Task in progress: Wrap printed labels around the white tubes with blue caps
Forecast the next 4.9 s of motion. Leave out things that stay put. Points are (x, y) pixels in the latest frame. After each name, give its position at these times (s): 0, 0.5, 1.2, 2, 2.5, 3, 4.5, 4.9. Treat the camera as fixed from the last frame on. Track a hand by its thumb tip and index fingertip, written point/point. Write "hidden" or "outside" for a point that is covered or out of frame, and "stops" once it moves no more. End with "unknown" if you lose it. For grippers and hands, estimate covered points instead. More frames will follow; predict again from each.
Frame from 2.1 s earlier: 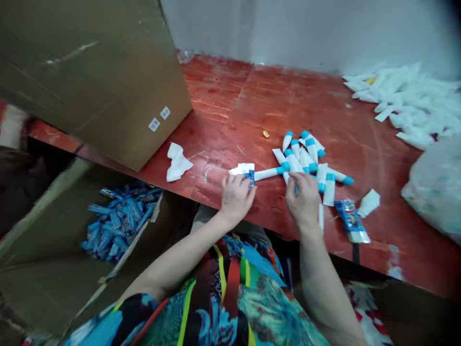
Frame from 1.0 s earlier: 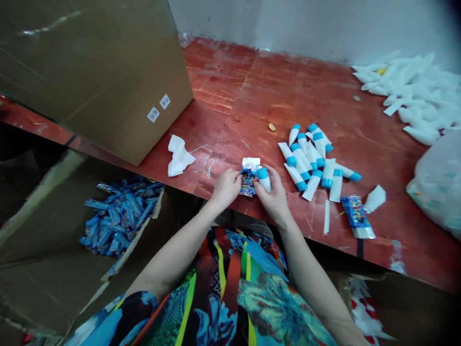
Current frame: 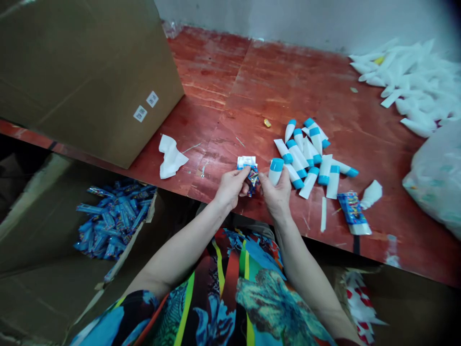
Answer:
white tube with blue cap: (275, 172) (264, 178) (264, 164) (266, 152) (277, 173) (272, 166) stops
white tube with blue cap: (293, 176) (293, 176) (293, 176) (293, 176) (293, 176) (288, 174) (275, 168) (276, 165)
blue printed label sleeve: (252, 179) (250, 168) (251, 156) (263, 171) (270, 185) (274, 182) hidden hidden
blue printed label sleeve: hidden hidden hidden hidden (247, 177) (246, 177) (253, 170) (256, 165)
left hand: (252, 166)/(248, 178) (249, 152)/(244, 167) (263, 152)/(258, 172) (271, 158)/(263, 177) (249, 174)/(243, 176) (242, 177)/(238, 184) (257, 167)/(247, 182) (255, 173)/(239, 185)
right hand: (257, 171)/(263, 164) (259, 183)/(259, 169) (257, 172)/(259, 164) (264, 186)/(264, 178) (272, 192)/(276, 193) (295, 181)/(277, 174) (256, 170)/(262, 167) (264, 166)/(269, 164)

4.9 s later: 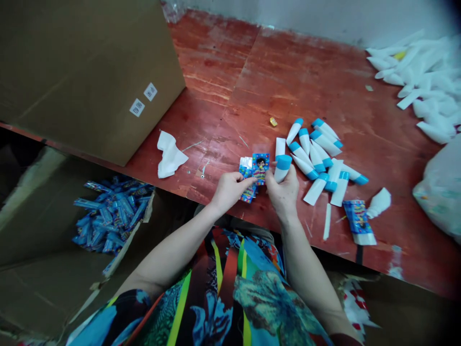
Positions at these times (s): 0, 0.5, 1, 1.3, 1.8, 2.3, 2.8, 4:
white tube with blue cap: (282, 169) (293, 172) (294, 174) (286, 173) (284, 175) (279, 185) (267, 196) (264, 175)
blue printed label sleeve: (260, 168) (265, 168) (266, 168) (260, 164) (258, 181) (251, 177) (253, 178) (259, 165)
left hand: (258, 177)/(240, 189) (250, 171)/(244, 184) (243, 174)/(239, 162) (260, 168)/(254, 181) (261, 165)/(253, 182) (254, 158)/(242, 174) (253, 159)/(242, 176) (271, 168)/(262, 179)
right hand: (268, 170)/(274, 168) (271, 170)/(278, 168) (272, 170)/(280, 170) (264, 171)/(272, 168) (259, 172)/(268, 171) (270, 181)/(265, 177) (255, 196)/(259, 175) unknown

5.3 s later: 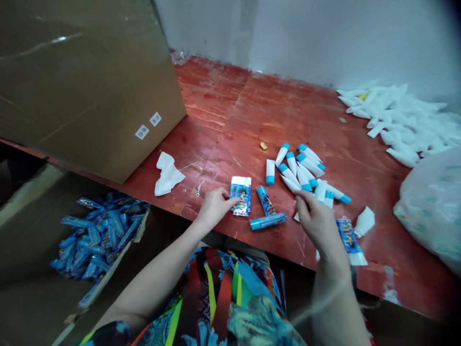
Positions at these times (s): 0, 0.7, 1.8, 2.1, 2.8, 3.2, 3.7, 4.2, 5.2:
white tube with blue cap: (270, 172) hidden (266, 197) (266, 196) (255, 212) (255, 212) stops
blue printed label sleeve: (241, 197) (235, 193) (243, 185) (244, 195) stops
left hand: (236, 197)/(228, 201) (235, 195)/(227, 201) (248, 191)/(240, 203) (250, 186)/(240, 202) (245, 178)/(236, 196) stops

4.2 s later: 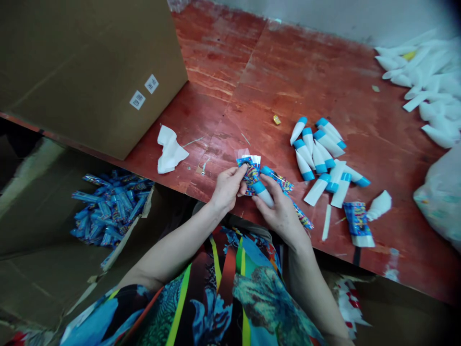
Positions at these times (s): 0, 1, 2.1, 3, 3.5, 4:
white tube with blue cap: (264, 194) (262, 196) (279, 191) (271, 195) (259, 204) (278, 202)
right hand: (252, 198)/(254, 174) (251, 199)/(252, 175) (263, 185)/(283, 171) (252, 192)/(263, 179) (244, 208)/(249, 185) (258, 200)/(269, 179)

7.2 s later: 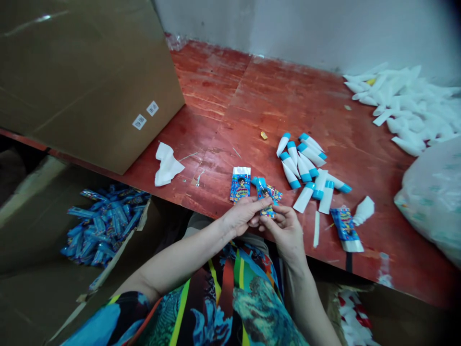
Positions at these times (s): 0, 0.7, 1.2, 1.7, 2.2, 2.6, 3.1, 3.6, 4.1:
white tube with blue cap: (273, 192) (262, 189) (254, 187) hidden hidden hidden hidden hidden hidden
white tube with blue cap: (287, 220) (279, 211) (265, 199) hidden hidden hidden hidden hidden hidden
white tube with blue cap: (264, 198) (279, 195) (257, 191) hidden hidden hidden hidden hidden hidden
blue printed label sleeve: (273, 192) (263, 189) (254, 187) hidden hidden hidden hidden hidden hidden
blue printed label sleeve: (283, 218) (279, 211) (264, 203) hidden hidden hidden hidden hidden hidden
blue printed label sleeve: (264, 198) (279, 195) (257, 191) hidden hidden hidden hidden hidden hidden
left hand: (280, 194)/(266, 211) (264, 190)/(270, 191) (280, 202)/(269, 200) unknown
right hand: (259, 215)/(269, 210) (282, 219)/(279, 205) (262, 212)/(270, 195) (253, 207)/(244, 201) (242, 183)/(238, 177) (244, 181)/(239, 178) (245, 184)/(245, 174) (244, 187)/(245, 175) (244, 187)/(237, 176)

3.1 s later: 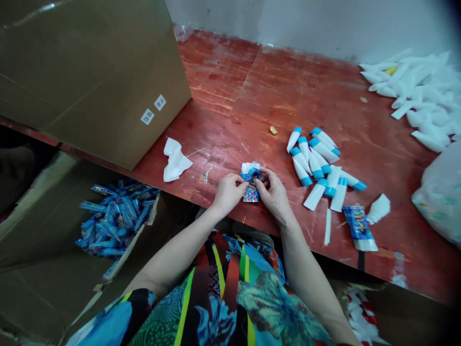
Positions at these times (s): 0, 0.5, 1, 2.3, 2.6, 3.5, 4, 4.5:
white tube with blue cap: (316, 195) (316, 195) (316, 195) hidden (286, 187) (264, 208) stops
blue printed label sleeve: (251, 180) (244, 183) (245, 182) (268, 184) (263, 185) (252, 187) stops
left hand: (245, 182)/(245, 187) (240, 179)/(239, 184) (231, 178)/(236, 184) (271, 182)/(260, 191) (267, 182)/(258, 192) (253, 170)/(245, 187) (255, 170)/(246, 189) (258, 173)/(251, 193)

